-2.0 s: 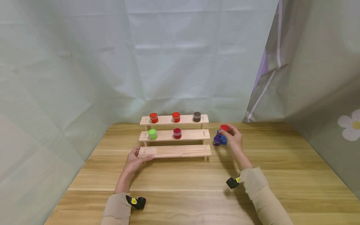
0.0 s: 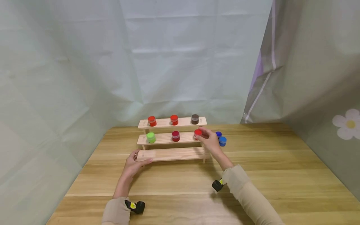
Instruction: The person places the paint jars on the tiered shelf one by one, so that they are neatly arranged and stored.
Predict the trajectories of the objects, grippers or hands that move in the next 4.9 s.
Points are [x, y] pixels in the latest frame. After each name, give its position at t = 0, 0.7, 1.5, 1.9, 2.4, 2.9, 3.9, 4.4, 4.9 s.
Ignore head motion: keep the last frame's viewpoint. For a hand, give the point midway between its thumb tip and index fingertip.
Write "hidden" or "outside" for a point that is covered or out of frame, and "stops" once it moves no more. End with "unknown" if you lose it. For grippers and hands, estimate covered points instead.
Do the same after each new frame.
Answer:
right hand: [191, 131] [192, 132] [199, 131] [205, 131] [216, 133] [220, 135] [219, 138] stops

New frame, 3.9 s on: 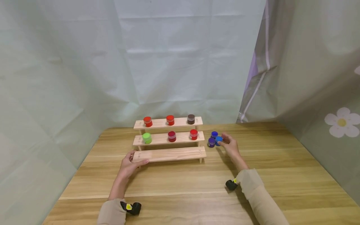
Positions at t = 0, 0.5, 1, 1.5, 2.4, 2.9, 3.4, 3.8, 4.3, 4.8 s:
light blue paint jar: [219, 141] [219, 140] [219, 141] [220, 140] [220, 135] [220, 127] [216, 126] [210, 126] [200, 128] [186, 133]
right hand: [215, 138] [214, 140] [214, 140] [214, 140] [215, 133] [215, 126] [211, 125] [204, 125] [194, 127] [181, 132]

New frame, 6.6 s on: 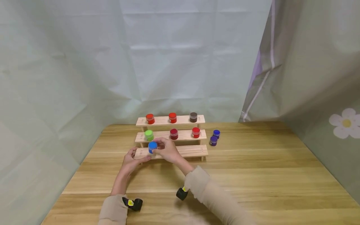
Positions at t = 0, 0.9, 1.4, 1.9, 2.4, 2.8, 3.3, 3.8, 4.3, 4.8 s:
right hand: [145, 146] [142, 150] [142, 150] [143, 149] [148, 146] [150, 142] [162, 135] [181, 128] [201, 124] [213, 130]

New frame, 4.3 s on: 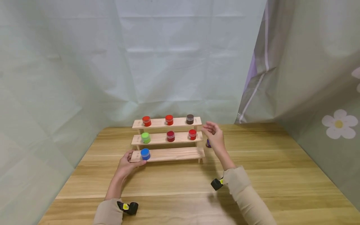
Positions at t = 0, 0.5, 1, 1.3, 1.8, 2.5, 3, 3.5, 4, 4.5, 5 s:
purple paint jar: [208, 144] [208, 144] [208, 144] [208, 144] [210, 142] [209, 143] [209, 143] [210, 140] [208, 137] [207, 135] [202, 136]
right hand: [198, 126] [210, 132] [207, 138] [205, 140] [204, 140] [204, 141] [204, 141] [203, 138] [202, 136] [201, 135] [196, 135]

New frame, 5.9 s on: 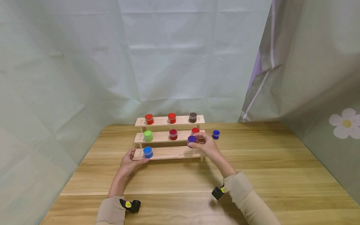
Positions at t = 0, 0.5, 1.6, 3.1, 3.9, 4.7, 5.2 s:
purple paint jar: [192, 141] [185, 145] [176, 151] stops
right hand: [185, 140] [179, 144] [169, 151] [167, 150] [167, 150] [170, 145] [170, 144]

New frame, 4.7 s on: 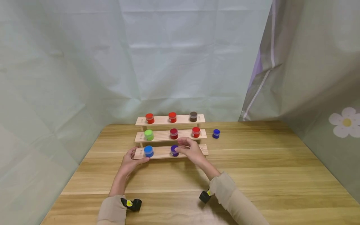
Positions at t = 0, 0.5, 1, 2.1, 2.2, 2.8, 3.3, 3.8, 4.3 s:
right hand: [170, 144] [171, 144] [174, 141] [186, 127] [189, 126] [201, 121] [206, 122] [210, 125] [213, 127]

